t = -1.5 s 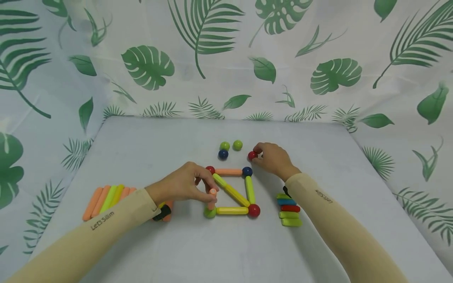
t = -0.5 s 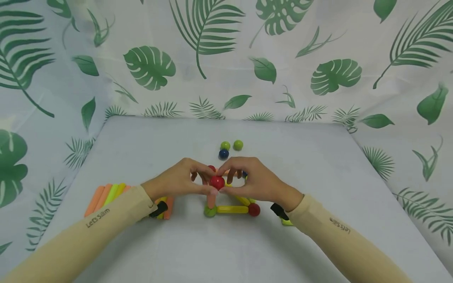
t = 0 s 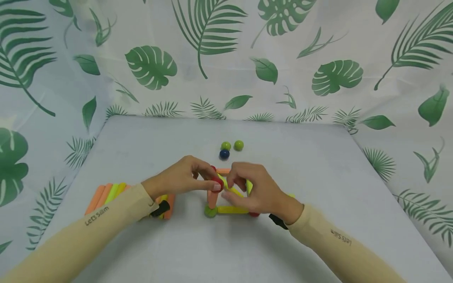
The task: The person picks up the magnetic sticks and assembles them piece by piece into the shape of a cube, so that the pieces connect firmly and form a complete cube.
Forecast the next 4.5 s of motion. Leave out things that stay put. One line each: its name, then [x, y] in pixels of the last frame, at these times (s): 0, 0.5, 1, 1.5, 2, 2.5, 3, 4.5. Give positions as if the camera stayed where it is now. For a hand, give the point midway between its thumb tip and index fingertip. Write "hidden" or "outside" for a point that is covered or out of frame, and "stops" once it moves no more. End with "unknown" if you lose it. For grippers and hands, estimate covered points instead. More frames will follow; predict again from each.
long peach magnetic stick: [170, 205] [170, 205] [172, 204] [181, 229] [195, 250] [237, 237] [244, 189] [242, 190]
left hand: [228, 185] [225, 184] [224, 185] [225, 186] [227, 184] [225, 186] [227, 187] [236, 194]
right hand: [231, 197] [195, 252] [182, 236] [194, 232] [206, 245] [243, 236] [248, 191] [246, 143]

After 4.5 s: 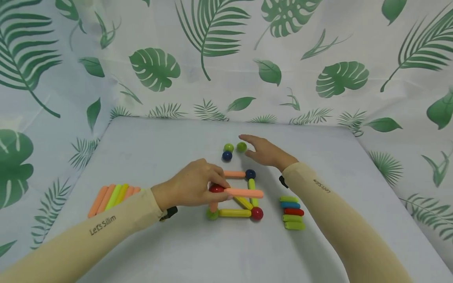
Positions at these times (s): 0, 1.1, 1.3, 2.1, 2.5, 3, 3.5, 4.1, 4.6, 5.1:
red magnetic ball: [217, 189] [217, 188] [216, 187] [216, 189] [217, 187] [214, 180] stops
long peach magnetic stick: [244, 193] [242, 190] [243, 190] [242, 193] [243, 192] [240, 185] stops
green magnetic ball: [241, 147] [270, 181] [269, 190] [268, 196] [270, 196] [267, 189] stops
long yellow magnetic stick: [165, 208] [165, 208] [165, 208] [165, 208] [165, 208] [165, 208] [165, 208] [166, 208] [195, 247] [198, 238]
left hand: [238, 196] [237, 193] [237, 193] [237, 195] [237, 194] [235, 187] [233, 183] stops
right hand: [249, 145] [275, 177] [274, 186] [275, 210] [238, 252] [194, 243] [183, 235] [177, 229] [206, 269] [212, 255]

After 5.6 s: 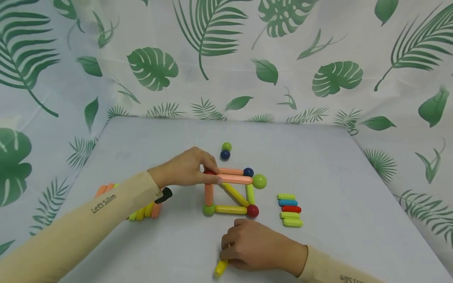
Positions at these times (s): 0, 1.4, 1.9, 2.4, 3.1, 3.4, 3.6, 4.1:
red magnetic ball: [210, 175] [213, 180] [218, 183] stops
long peach magnetic stick: [234, 179] [239, 183] [243, 182] stops
long yellow magnetic stick: [223, 264] [260, 200] [263, 197] stops
short blue magnetic stick: [288, 203] [288, 203] [288, 203] [288, 203] [288, 201] [283, 202] [279, 204] [269, 211]
right hand: [232, 259] [266, 199] [269, 198] [296, 206] [291, 202] [287, 205] [282, 207] [275, 211]

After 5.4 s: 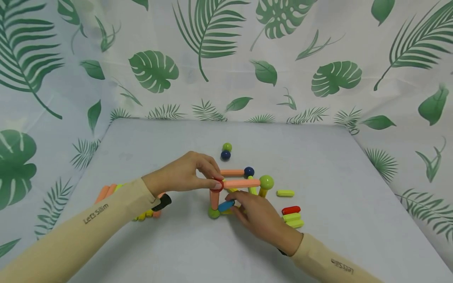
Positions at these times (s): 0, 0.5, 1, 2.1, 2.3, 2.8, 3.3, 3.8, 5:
long peach magnetic stick: [157, 213] [157, 213] [157, 213] [161, 212] [165, 218] [190, 260] [232, 219] [248, 198] [249, 196]
right hand: [235, 205] [244, 213] [197, 248] [172, 233] [179, 233] [199, 259] [240, 216] [258, 198] [264, 197]

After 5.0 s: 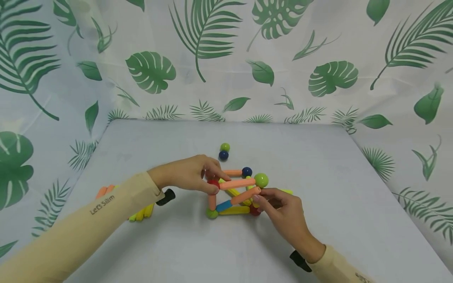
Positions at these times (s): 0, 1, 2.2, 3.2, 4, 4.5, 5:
red magnetic ball: [213, 186] [214, 186] [208, 186] [198, 182] [202, 178] [210, 157] [207, 148]
long peach magnetic stick: [237, 183] [238, 182] [234, 189] [221, 192] [222, 193] [214, 178] [208, 169]
green magnetic ball: [261, 180] [262, 179] [260, 191] [247, 204] [246, 209] [218, 203] [208, 190]
long yellow magnetic stick: [256, 200] [257, 200] [252, 206] [241, 216] [239, 219] [217, 214] [208, 203]
short blue magnetic stick: [224, 206] [224, 206] [216, 206] [204, 208] [207, 203] [209, 183] hidden
long peach magnetic stick: [246, 196] [245, 195] [238, 199] [225, 205] [225, 206] [211, 193] hidden
magnetic stick and ball frame: [232, 193] [233, 193] [227, 195] [222, 198] [227, 197] [230, 194] [227, 188]
left hand: [232, 187] [233, 185] [221, 190] [211, 188] [216, 183] [220, 163] [219, 157]
right hand: [262, 197] [264, 182] [258, 192] [254, 194] [256, 195] [259, 209] [251, 204]

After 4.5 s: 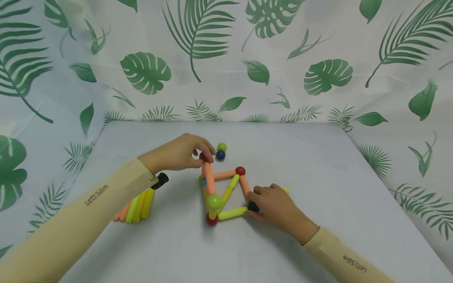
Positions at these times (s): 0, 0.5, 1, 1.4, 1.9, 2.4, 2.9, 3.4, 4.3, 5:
red magnetic ball: [205, 157] [202, 148] stops
long peach magnetic stick: [210, 178] [203, 169] [204, 170] [204, 169] [205, 169] [204, 169] [204, 169] [204, 170] [201, 163] [201, 163]
green magnetic ball: [214, 203] [204, 191] stops
long yellow magnetic stick: [213, 214] [204, 203] [205, 203] [205, 203] [205, 203] [205, 203] [205, 203] [205, 203] [205, 203] hidden
long yellow magnetic stick: [147, 204] [147, 204] [147, 204] [147, 204] [145, 203] [146, 212] [163, 238] [208, 257] [234, 188] [228, 189]
left hand: [215, 163] [214, 157] [217, 159] [217, 158] [217, 158] [217, 158] [217, 158] [219, 164] [219, 190] [226, 193]
right hand: [256, 209] [248, 203] [205, 251] [171, 235] [159, 225] [161, 226] [177, 239] [219, 258] [241, 186] [237, 180]

